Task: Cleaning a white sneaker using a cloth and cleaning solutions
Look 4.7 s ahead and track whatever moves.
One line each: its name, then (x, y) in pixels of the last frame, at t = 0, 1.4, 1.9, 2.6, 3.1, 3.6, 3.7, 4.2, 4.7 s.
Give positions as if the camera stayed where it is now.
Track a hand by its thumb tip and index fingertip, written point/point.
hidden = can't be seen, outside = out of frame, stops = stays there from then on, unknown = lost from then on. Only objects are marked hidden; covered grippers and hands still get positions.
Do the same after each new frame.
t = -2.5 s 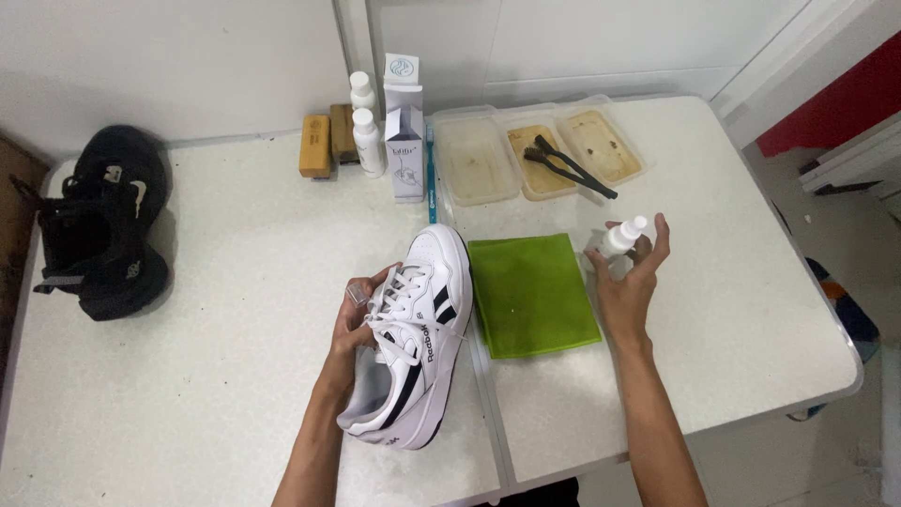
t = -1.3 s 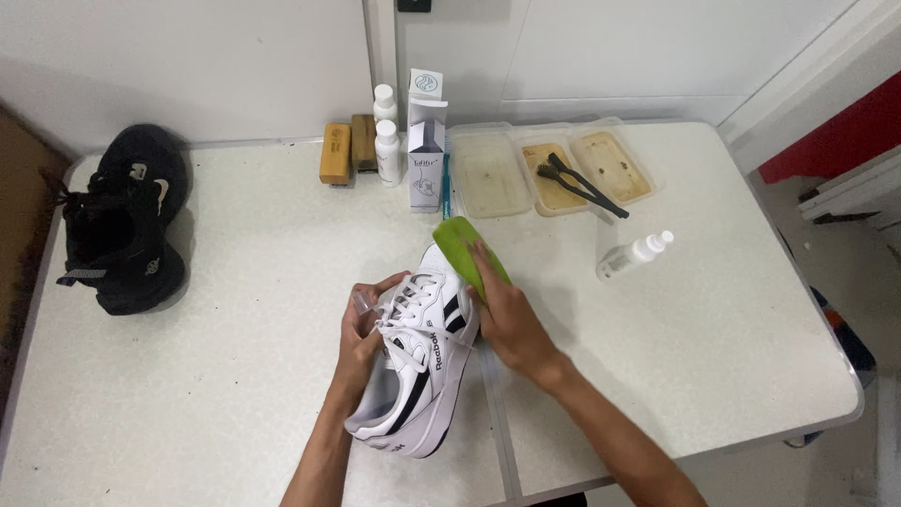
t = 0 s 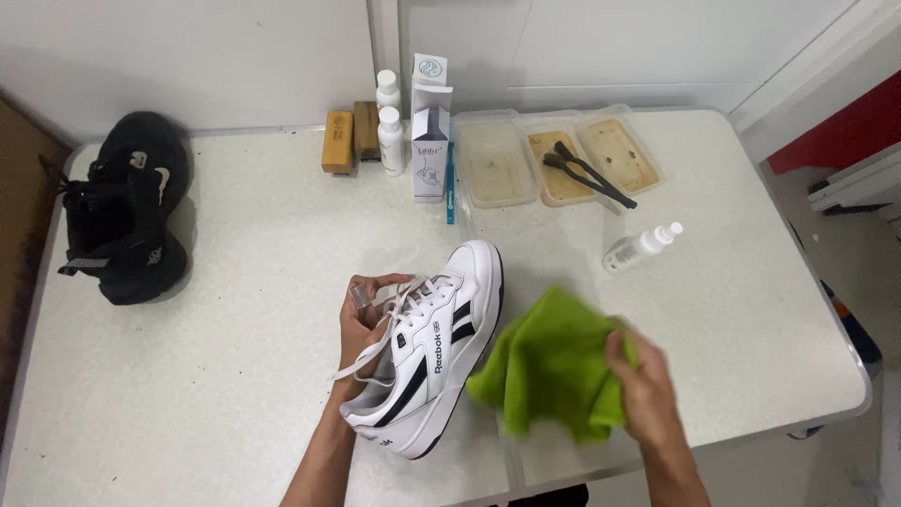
green cloth: (553, 366) (529, 355) stops
clear spray bottle with white nozzle: (641, 246) (641, 246) (616, 263) (519, 430) (509, 460) (585, 346) (588, 342) (533, 406) (602, 286)
right hand: (612, 332)/(612, 312) (629, 297)/(665, 274) (597, 261)/(633, 234) (501, 443)/(489, 418) (495, 464)/(477, 461) (552, 343)/(571, 316) (552, 340)/(576, 306) (503, 400)/(500, 377) (581, 291)/(634, 244)

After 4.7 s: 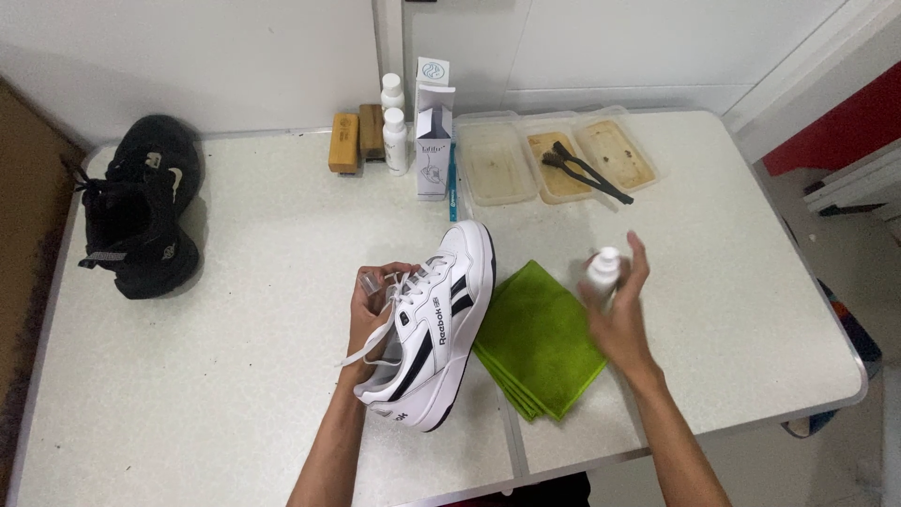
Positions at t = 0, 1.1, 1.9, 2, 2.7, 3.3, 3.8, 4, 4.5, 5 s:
white Reebok sneaker: (431, 327) (434, 329) (428, 307) (431, 304) (429, 323) (426, 314) (426, 322) (427, 323) (423, 323) (432, 324)
green cloth: (539, 339) (533, 279) (430, 325) (421, 359) (507, 254) (420, 384) (506, 425) (545, 331) (468, 350) (520, 296)
clear spray bottle with white nozzle: (602, 276) (613, 240) stops
right hand: (582, 284)/(633, 238) (533, 271)/(543, 245) (440, 394)/(391, 353) (420, 421)/(379, 393) (531, 250)/(538, 229) (396, 442)/(405, 440) (533, 399)/(533, 364) (576, 304)/(590, 282) (454, 373)/(450, 350) (535, 269)/(532, 274)

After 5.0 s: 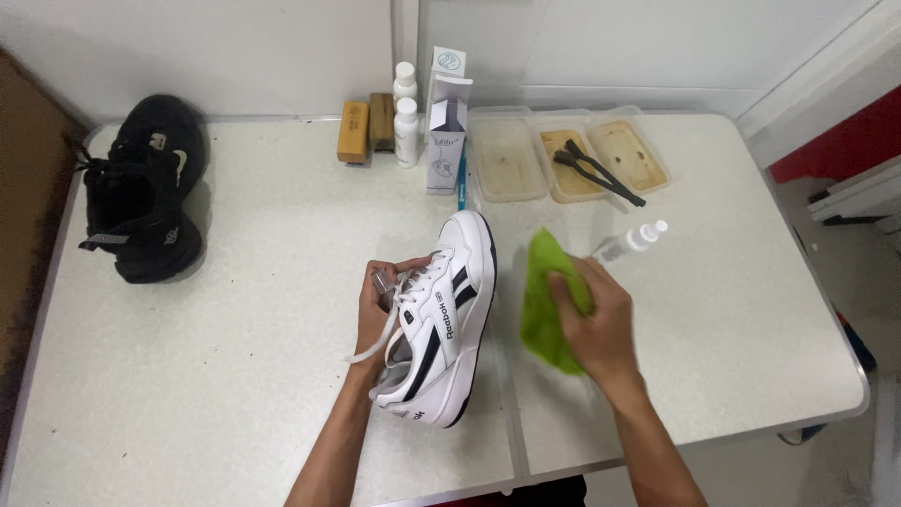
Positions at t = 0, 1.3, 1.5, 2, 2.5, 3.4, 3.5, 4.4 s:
white Reebok sneaker: (439, 321) (439, 364) (435, 360) (439, 341) (468, 340) (461, 379) stops
green cloth: (549, 301) (520, 276) (525, 274) (501, 389) (549, 368) (526, 322) (526, 313) (549, 330)
small clear bottle cap: (381, 282) (397, 297) (392, 295) (383, 293) (405, 301) hidden hidden hidden
left hand: (430, 295)/(394, 283) (421, 314)/(414, 311) (423, 312)/(408, 311) (419, 299)/(390, 307) (460, 317)/(425, 305) (422, 293)/(452, 278) (428, 298)/(452, 280) (411, 324)/(449, 289)
right hand: (549, 270)/(544, 275) (516, 275)/(512, 285) (500, 281)/(499, 257) (506, 396)/(493, 401) (505, 305)/(511, 280) (508, 289)/(520, 276) (504, 283)/(509, 268) (549, 326)/(546, 276)

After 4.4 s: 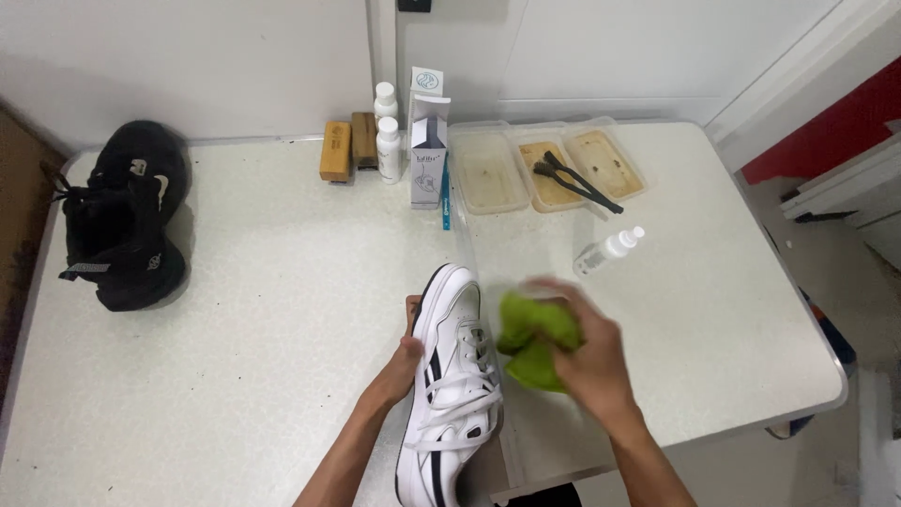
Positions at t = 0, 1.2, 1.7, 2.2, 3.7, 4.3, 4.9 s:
white Reebok sneaker: (448, 387) (442, 387) (448, 389) (450, 407) (477, 402) (444, 389) (410, 359)
green cloth: (535, 338) (526, 326) (501, 307) (478, 313) (472, 299) (556, 338) (514, 314)
small clear bottle cap: hidden hidden hidden hidden (426, 320) (422, 311) (369, 293)
left hand: (399, 338)/(436, 302) (402, 325)/(433, 280) (428, 324)/(450, 287) (452, 343)/(446, 318) (444, 379)/(447, 315) (459, 347)/(433, 315) (401, 309)/(373, 294)
right hand: (535, 334)/(529, 285) (538, 300)/(526, 277) (485, 269)/(473, 288) (462, 368)/(436, 336) (469, 346)/(439, 316) (615, 311)/(580, 299) (563, 272)/(576, 253)

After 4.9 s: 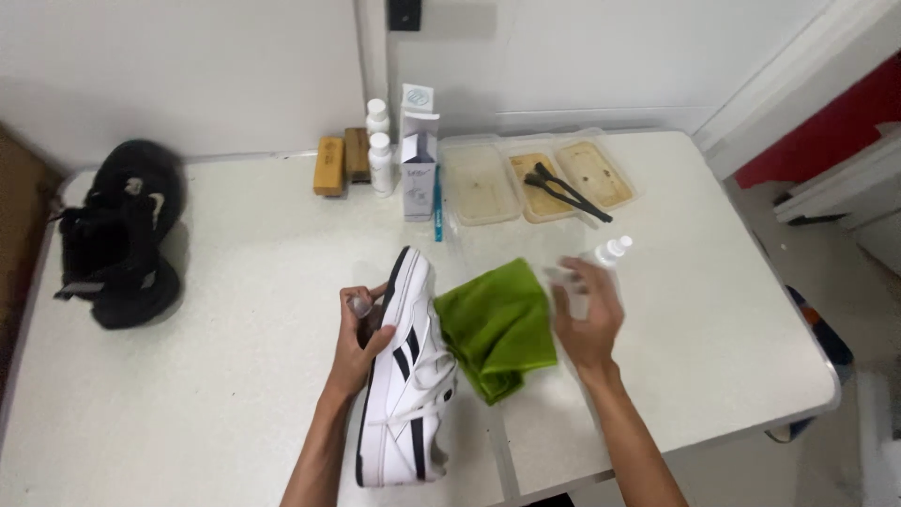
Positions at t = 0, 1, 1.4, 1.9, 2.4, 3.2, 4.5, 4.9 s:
clear spray bottle with white nozzle: (600, 262) (544, 306) (517, 355) (530, 368) (535, 383) (532, 404) (602, 278) (597, 277)
small clear bottle cap: (360, 304) (385, 306) stops
left hand: (393, 320)/(365, 305) (401, 313)/(402, 310) (401, 319)/(401, 310) (401, 318)/(399, 310) (404, 319)/(398, 307) (404, 319)/(399, 307) (412, 314)/(401, 306) (412, 314)/(400, 311)
right hand: (552, 280)/(564, 262) (512, 318)/(536, 280) (532, 357)/(491, 341) (540, 366)/(504, 351) (536, 376)/(504, 364) (542, 387)/(501, 394) (566, 283)/(603, 255) (556, 317)/(582, 301)

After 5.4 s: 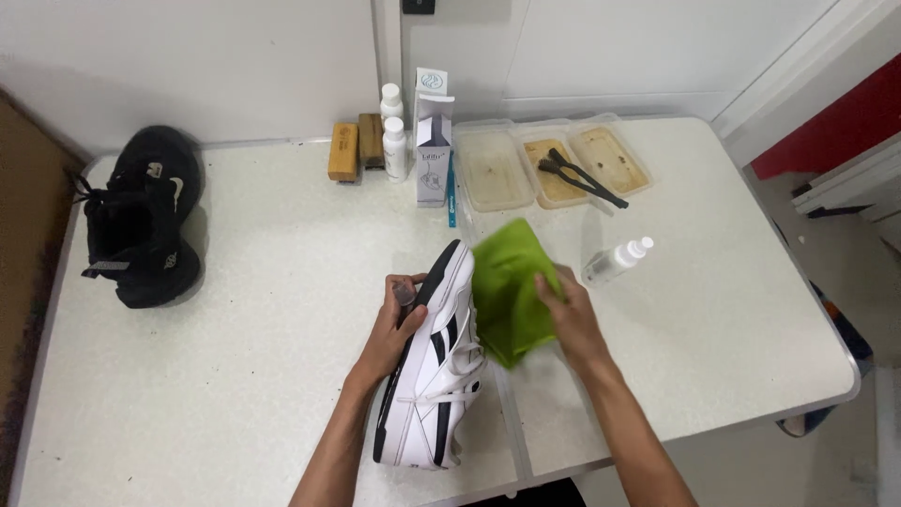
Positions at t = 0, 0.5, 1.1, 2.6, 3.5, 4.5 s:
green cloth: (512, 290) (460, 301) (458, 367) (511, 397) (471, 343) (497, 334)
right hand: (533, 274)/(529, 258) (477, 364)/(433, 313) (487, 397)/(450, 396) (544, 372)/(526, 395) (431, 395)/(418, 380) (484, 385)/(459, 338)

